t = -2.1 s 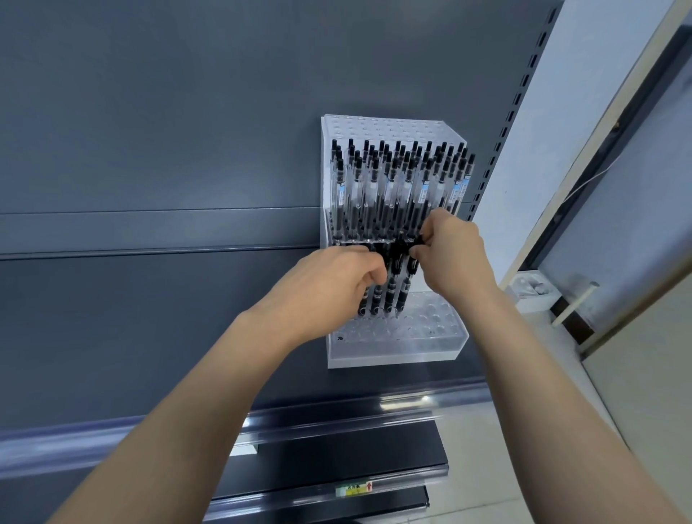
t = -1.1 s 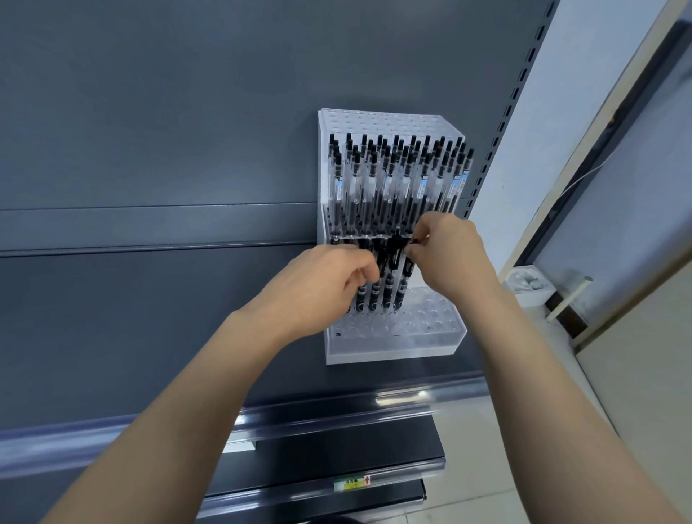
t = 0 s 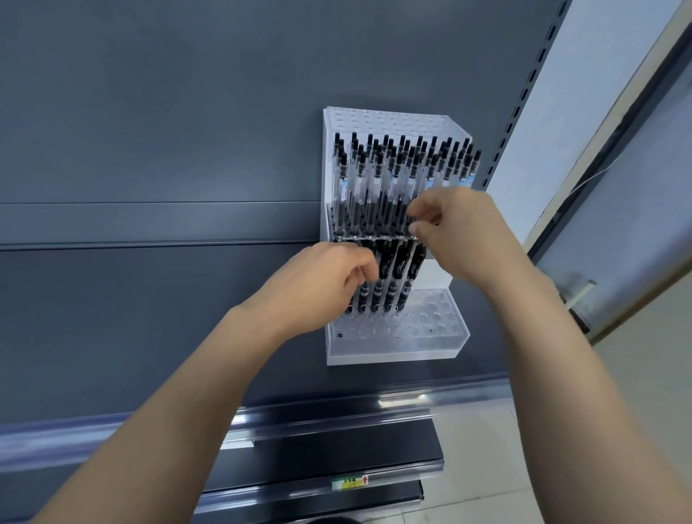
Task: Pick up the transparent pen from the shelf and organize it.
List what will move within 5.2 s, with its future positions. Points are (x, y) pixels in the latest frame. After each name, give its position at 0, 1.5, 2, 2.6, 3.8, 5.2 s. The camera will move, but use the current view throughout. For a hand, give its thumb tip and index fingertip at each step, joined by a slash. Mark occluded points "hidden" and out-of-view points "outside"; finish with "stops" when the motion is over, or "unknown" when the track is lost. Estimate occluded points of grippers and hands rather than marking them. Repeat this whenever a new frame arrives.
bunch of black pens: hidden hidden outside outside outside (159, 339)
bunch of black pens: hidden hidden outside outside outside (226, 351)
left hand: (344, 265)/(374, 275) outside outside outside outside (196, 371)/(193, 354)
right hand: (417, 220)/(409, 207) outside outside outside outside (192, 322)/(191, 333)

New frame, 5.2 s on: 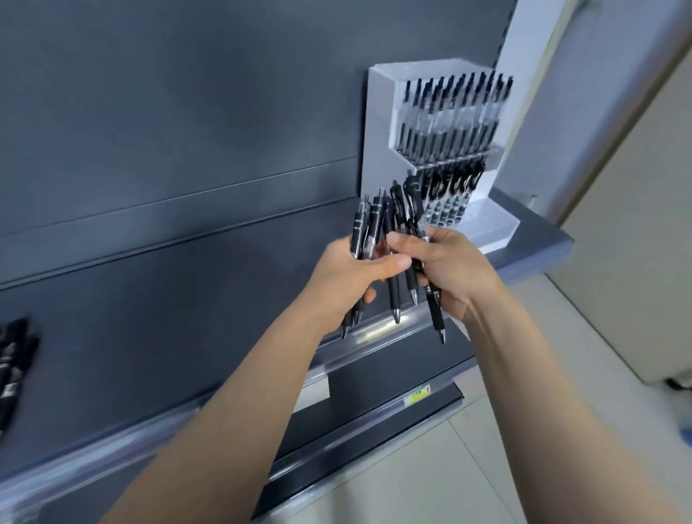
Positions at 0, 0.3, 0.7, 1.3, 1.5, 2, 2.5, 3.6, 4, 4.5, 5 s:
bunch of black pens: (363, 254) (426, 228) (461, 190) (495, 154) (492, 160) (479, 155) (484, 155) (492, 159) (490, 163) (495, 162) (498, 162)
bunch of black pens: (414, 248) (470, 226) (502, 188) hidden hidden hidden hidden hidden hidden hidden hidden
black retractable pen: hidden hidden hidden (524, 169) (513, 166) (499, 170) (486, 184) hidden hidden hidden hidden
black retractable pen: hidden hidden hidden (542, 115) (528, 130) (505, 135) (493, 151) (516, 153) (491, 180) (488, 185) hidden
left hand: (409, 262)/(398, 253) (462, 231)/(454, 230) (485, 196)/(482, 196) (513, 161)/(516, 155) (509, 168)/(509, 167) (498, 159)/(493, 162) (505, 158)/(506, 155) (512, 164)/(511, 162) (508, 168)/(510, 165) (514, 167)/(514, 163) (521, 162)/(518, 160)
right hand: (387, 233)/(385, 243) (447, 198)/(441, 216) (486, 155)/(479, 185) (520, 132)/(530, 158) (506, 142)/(535, 156) (489, 151)/(514, 159) (481, 170)/(493, 172) (508, 146)/(515, 164) (486, 181)/(489, 186) (500, 181)/(504, 187) (527, 140)/(532, 142)

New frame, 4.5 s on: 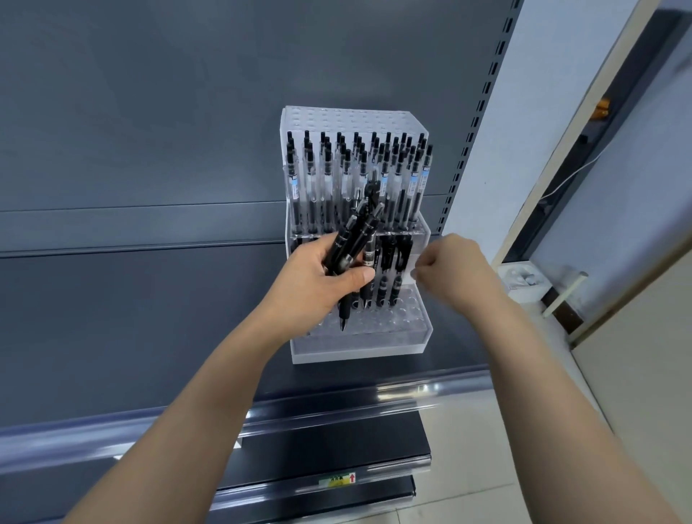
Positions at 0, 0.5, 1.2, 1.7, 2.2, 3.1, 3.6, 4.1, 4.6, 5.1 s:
bunch of black pens: (347, 255) (371, 253) (359, 255) (353, 258) (264, 252) (237, 268) (250, 266) (245, 280) (229, 268) (232, 268)
black retractable pen: hidden (441, 219) (415, 269) (413, 277) hidden hidden hidden hidden hidden hidden
black retractable pen: hidden hidden hidden hidden (333, 245) (301, 285) (302, 286) (287, 290) stops
black retractable pen: hidden hidden hidden hidden hidden hidden hidden (258, 260) (309, 264) (305, 283)
left hand: (379, 266)/(365, 264) (401, 261)/(400, 256) (387, 258)/(388, 252) (387, 266)/(384, 251) (304, 256)/(292, 259) (249, 266)/(261, 270) (260, 264)/(272, 266) (265, 268)/(272, 270) (250, 261)/(263, 263) (255, 262)/(268, 262)
right hand: (415, 269)/(421, 278) (426, 231)/(429, 236) (410, 276)/(417, 283) (411, 256)/(416, 272) (326, 237)/(334, 245) (297, 281)/(315, 291) (299, 282)/(314, 295) (256, 249)/(265, 267) (318, 235)/(325, 251) (315, 255)/(330, 273)

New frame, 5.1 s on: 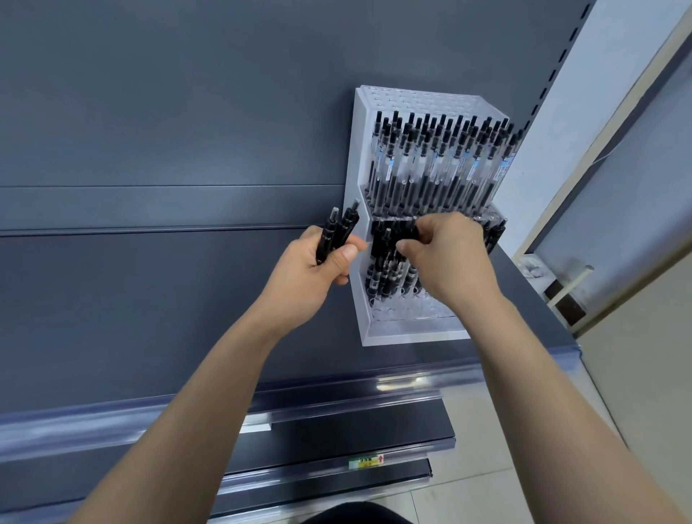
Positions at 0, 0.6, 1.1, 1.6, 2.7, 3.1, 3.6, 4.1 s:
black retractable pen: hidden hidden (332, 235) (337, 240) (394, 257) (453, 237) (440, 249) (426, 264)
left hand: (351, 243)/(368, 243) (362, 245)/(379, 251) (358, 230)/(375, 237) (363, 234)/(376, 252) (426, 256)/(427, 278) (406, 258)/(416, 255) (377, 252)/(390, 252) (381, 258)/(393, 257)
right hand: (401, 238)/(420, 256) (412, 240)/(413, 256) (425, 193)/(450, 219) (421, 208)/(437, 228) (407, 231)/(401, 235) (483, 178)/(491, 199) (448, 203)/(450, 214) (433, 238)/(450, 245)

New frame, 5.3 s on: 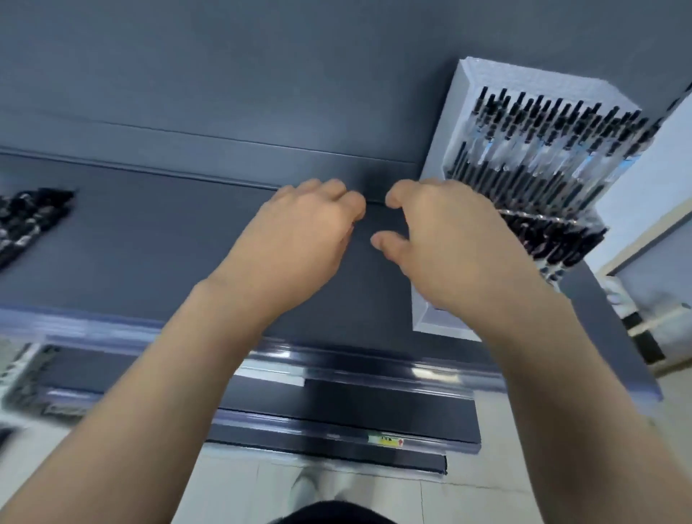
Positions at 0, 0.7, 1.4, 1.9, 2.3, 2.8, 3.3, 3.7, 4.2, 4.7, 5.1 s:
bunch of black pens: hidden outside outside outside outside outside outside outside (179, 273) (371, 289) (417, 244)
bunch of black pens: hidden (17, 231) (17, 231) (17, 231) (11, 240) (11, 241) outside outside (215, 331) (412, 369) (455, 306)
left hand: (339, 216)/(347, 214) outside outside outside outside outside outside outside (189, 286)/(198, 293) (427, 307)/(384, 329) (471, 256)/(432, 281)
right hand: (366, 226)/(383, 192) outside outside outside/(31, 209) outside/(55, 218) (25, 223)/(29, 227) outside outside (232, 273)/(210, 282) (399, 317)/(375, 324) (435, 266)/(420, 298)

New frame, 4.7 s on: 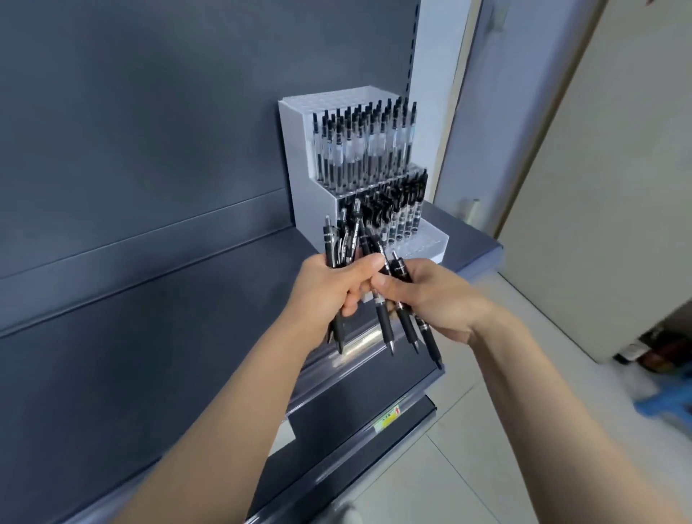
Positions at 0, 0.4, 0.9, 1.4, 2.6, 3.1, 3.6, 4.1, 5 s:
bunch of black pens: (342, 270) (344, 229) (386, 206) (391, 208) (392, 195) (382, 205) (387, 203) (399, 189) (389, 193)
bunch of black pens: (399, 300) (394, 250) hidden hidden hidden hidden hidden hidden hidden
black retractable pen: hidden hidden (431, 192) (409, 209) hidden hidden hidden hidden hidden
black retractable pen: hidden hidden hidden hidden (429, 186) (408, 198) (402, 218) hidden hidden
left hand: (383, 258)/(370, 286) (382, 216)/(368, 248) (403, 196)/(406, 198) (409, 202)/(416, 210) (413, 183)/(407, 182) (400, 198)/(394, 195) (403, 197)/(398, 194) (421, 184)/(417, 180) (407, 189)/(405, 186)
right hand: (369, 278)/(356, 294) (365, 235)/(369, 262) (403, 162)/(428, 190) (397, 201)/(418, 198) (422, 183)/(433, 189) (403, 189)/(412, 197) (403, 216)/(411, 219) (415, 211)/(414, 208) (409, 204)/(413, 203)

